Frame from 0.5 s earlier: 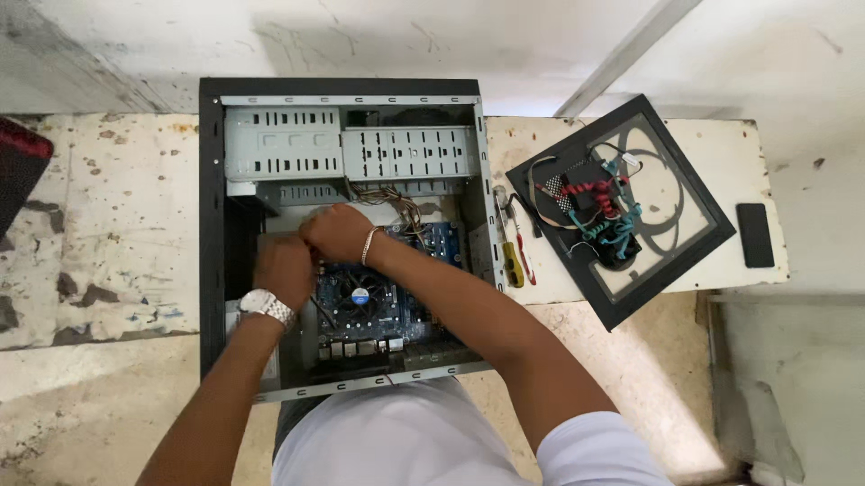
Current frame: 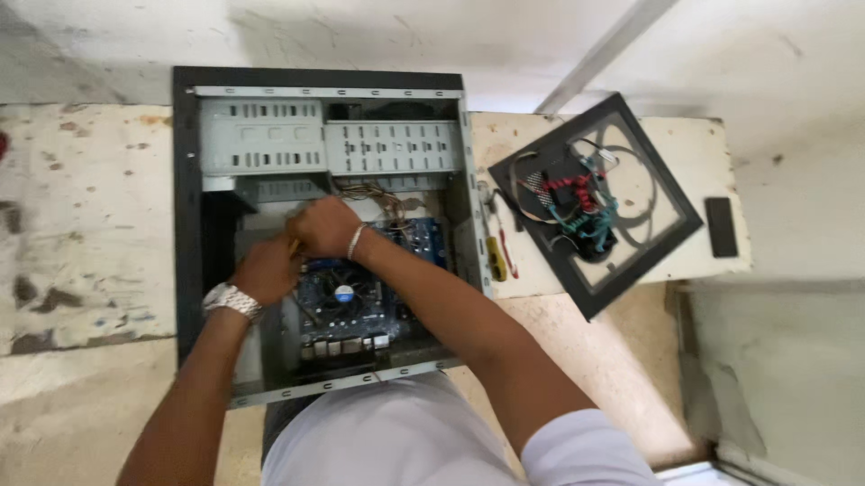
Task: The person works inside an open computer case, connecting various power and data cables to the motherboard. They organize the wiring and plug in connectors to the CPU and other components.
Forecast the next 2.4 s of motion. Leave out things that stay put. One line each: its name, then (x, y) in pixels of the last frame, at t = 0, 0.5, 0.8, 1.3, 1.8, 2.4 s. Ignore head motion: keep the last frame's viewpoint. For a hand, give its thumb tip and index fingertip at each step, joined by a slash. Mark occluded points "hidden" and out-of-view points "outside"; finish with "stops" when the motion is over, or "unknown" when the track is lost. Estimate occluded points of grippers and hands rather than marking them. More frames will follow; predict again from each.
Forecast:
yellow, orange and red power cable bundle: (296, 243) (285, 250) (309, 235) (311, 234) (310, 233) (306, 225)
left hand: (296, 250)/(289, 252) (288, 262)/(272, 260) (296, 253)/(275, 256) (295, 258)/(288, 247) stops
right hand: (297, 233)/(309, 234) (291, 237)/(289, 232) (511, 200)/(510, 191) (555, 232)/(553, 238) (458, 263)/(453, 259) (311, 252)/(311, 253)

